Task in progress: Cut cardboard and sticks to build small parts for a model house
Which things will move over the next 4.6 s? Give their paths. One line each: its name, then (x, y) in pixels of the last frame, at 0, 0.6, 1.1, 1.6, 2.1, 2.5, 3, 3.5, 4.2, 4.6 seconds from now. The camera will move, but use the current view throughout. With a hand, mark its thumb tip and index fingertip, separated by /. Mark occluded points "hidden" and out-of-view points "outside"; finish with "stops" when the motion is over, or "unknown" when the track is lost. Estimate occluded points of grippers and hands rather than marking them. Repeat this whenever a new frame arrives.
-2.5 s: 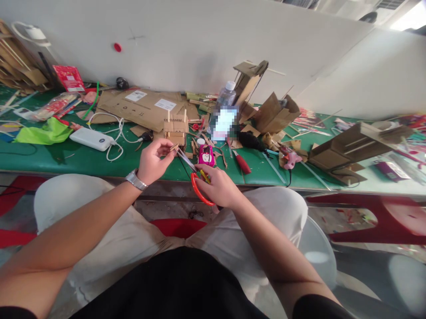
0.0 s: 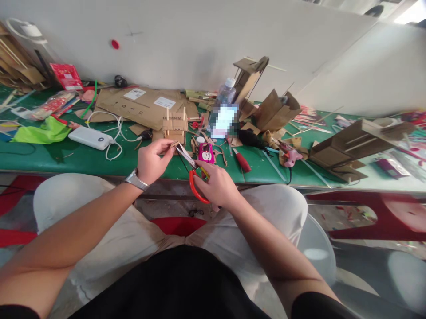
scissors with red and yellow handles: (196, 170) (196, 170) (198, 170) (196, 170) (197, 170) (196, 170) (249, 160) (266, 164) stops
small cardboard piece: (174, 144) (173, 144) (171, 141) (168, 142) (173, 144) (172, 143) (169, 140) (169, 139) (137, 118) (123, 111)
thin black cord: (185, 168) (185, 168) (184, 168) (184, 168) (185, 168) (184, 169) (190, 177) (191, 180) (177, 171) (164, 167)
left hand: (174, 148)/(174, 143) (173, 148)/(173, 143) (170, 145)/(169, 139) (172, 147)/(170, 141) (174, 149)/(174, 143) (172, 147)/(172, 142) (172, 146)/(170, 139) (172, 144)/(170, 139) (139, 118)/(138, 121) (125, 110)/(125, 114)
right hand: (194, 175)/(194, 162) (194, 175)/(192, 164) (194, 176)/(192, 165) (194, 176)/(193, 164) (194, 175)/(192, 164) (193, 176)/(192, 165) (244, 162)/(238, 151) (263, 165)/(259, 157) (219, 204)/(220, 196) (232, 195)/(234, 195)

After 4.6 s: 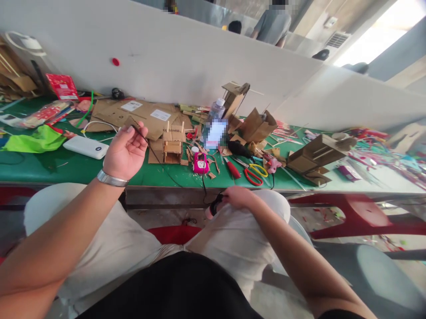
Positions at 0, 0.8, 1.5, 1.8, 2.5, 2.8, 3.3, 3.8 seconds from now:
small cardboard piece: (132, 124) (162, 147) (189, 169) (190, 170) stops
thin black cord: (166, 174) (181, 175) (184, 177) (181, 179) hidden hidden hidden hidden
left hand: (134, 123)/(133, 126) (166, 145)/(164, 142) (186, 171)/(185, 169) (184, 168)/(186, 165) (189, 176)/(186, 174) (190, 178)/(185, 175) (192, 182)/(187, 176) (192, 181)/(186, 172)
right hand: (226, 199)/(227, 200) (263, 140)/(254, 134) (193, 172)/(191, 171) (196, 172)/(192, 172) (192, 172)/(189, 170) (192, 173)/(190, 174) (192, 176)/(192, 178) (194, 177)/(193, 179)

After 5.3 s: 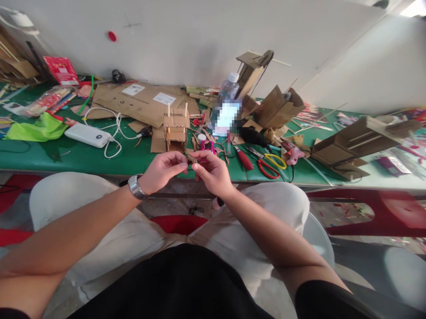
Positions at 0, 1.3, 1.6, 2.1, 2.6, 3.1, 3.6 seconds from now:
small cardboard piece: (190, 158) (191, 171) (192, 165) (205, 151) (198, 160) (198, 157) (192, 164)
thin black cord: (186, 169) hidden hidden (192, 169) (189, 169) (192, 168) (181, 179)
right hand: (190, 165)/(190, 156) (189, 179)/(186, 174) (190, 174)/(186, 166) (202, 157)/(201, 162) (192, 168)/(189, 166) (196, 161)/(195, 165) (188, 166)/(186, 164)

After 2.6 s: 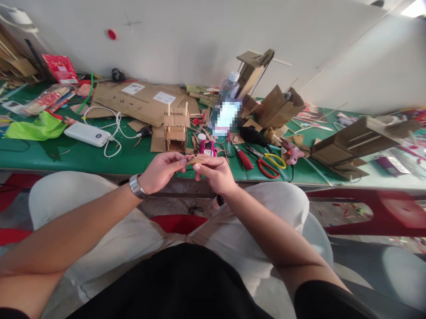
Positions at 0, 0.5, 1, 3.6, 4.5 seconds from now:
scissors with red and yellow handles: (268, 163) (268, 163) (268, 163) hidden (214, 146)
small cardboard piece: (198, 159) (198, 156) (192, 163) (171, 151) (170, 145)
thin black cord: (189, 168) (192, 168) (181, 178) (181, 170) (189, 174)
left hand: (189, 162)/(186, 165) (192, 169)/(186, 167) (189, 164)/(187, 161) (177, 146)/(173, 145) (172, 147)/(172, 145)

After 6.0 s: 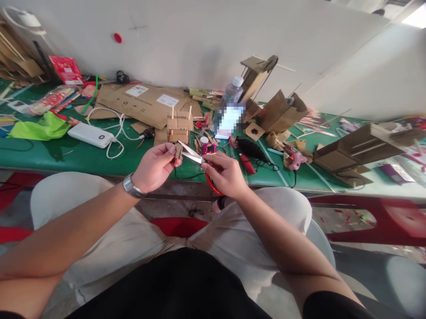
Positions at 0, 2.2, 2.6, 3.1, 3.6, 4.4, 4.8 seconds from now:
scissors with red and yellow handles: (206, 166) (279, 157) (285, 159) stops
small cardboard piece: (178, 152) (180, 152) (192, 175) (189, 165) (189, 158) (188, 168) (187, 164)
thin black cord: (186, 177) (184, 177) (182, 180) (188, 180) (189, 185) (187, 182) (195, 175)
left hand: (180, 150)/(174, 155) (179, 149)/(179, 152) (188, 170)/(187, 173) (187, 162)/(186, 164) (189, 158)/(185, 161) (189, 163)/(186, 163) (188, 158)/(183, 159)
right hand: (202, 164)/(199, 158) (276, 142)/(278, 144) (193, 161)/(189, 158) (206, 150)/(207, 156) (190, 166)/(191, 168) (187, 169)/(200, 167) (216, 144)/(222, 148)

